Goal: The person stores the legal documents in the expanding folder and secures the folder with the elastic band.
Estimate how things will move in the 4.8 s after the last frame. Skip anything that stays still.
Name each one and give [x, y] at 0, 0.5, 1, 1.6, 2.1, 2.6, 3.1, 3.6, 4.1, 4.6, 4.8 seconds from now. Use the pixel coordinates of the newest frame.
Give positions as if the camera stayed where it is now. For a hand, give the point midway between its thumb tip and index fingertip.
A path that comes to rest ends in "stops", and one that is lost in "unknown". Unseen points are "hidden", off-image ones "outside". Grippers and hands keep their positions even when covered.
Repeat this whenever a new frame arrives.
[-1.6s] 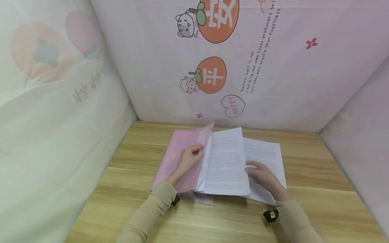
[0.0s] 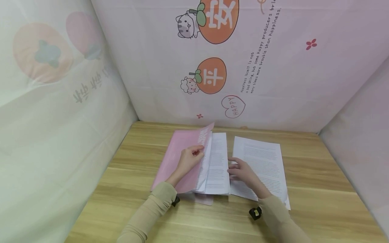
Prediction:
right hand: [232, 165] [227, 164] [222, 165] [218, 166] [215, 166] [213, 167] [216, 165] [235, 165] [253, 166] [270, 170] [274, 172]

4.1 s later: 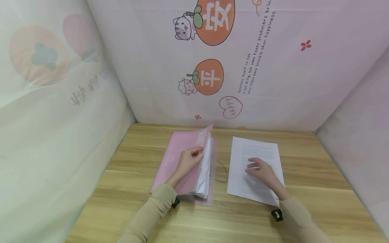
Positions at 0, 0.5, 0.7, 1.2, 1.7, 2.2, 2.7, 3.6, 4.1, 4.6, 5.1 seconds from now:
right hand: [251, 166] [268, 169] [272, 171] [279, 173] [280, 175] [279, 177] [279, 179] [280, 176] [284, 172] stops

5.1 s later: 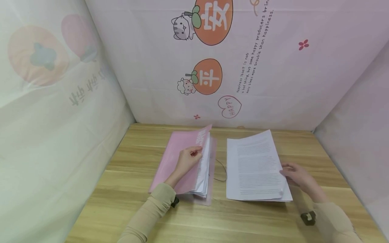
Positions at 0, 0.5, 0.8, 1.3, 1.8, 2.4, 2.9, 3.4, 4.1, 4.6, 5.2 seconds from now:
stack of printed documents: [254, 167] [255, 164] [254, 162] [252, 162] [249, 162] [246, 162] [242, 162] [240, 164] [238, 165] stops
left hand: [205, 151] [204, 150] [204, 150] [202, 148] [203, 148] [205, 151] [202, 146] [199, 144] stops

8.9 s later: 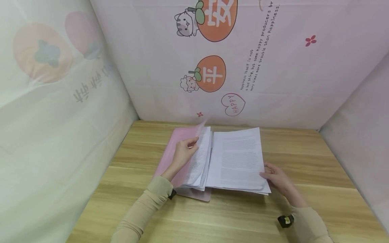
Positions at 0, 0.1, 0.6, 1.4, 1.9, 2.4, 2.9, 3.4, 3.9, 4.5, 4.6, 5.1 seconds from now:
right hand: [262, 170] [262, 170] [263, 169] [263, 171] [262, 169] [261, 167] [259, 167] [260, 167] [261, 168] [257, 165] stops

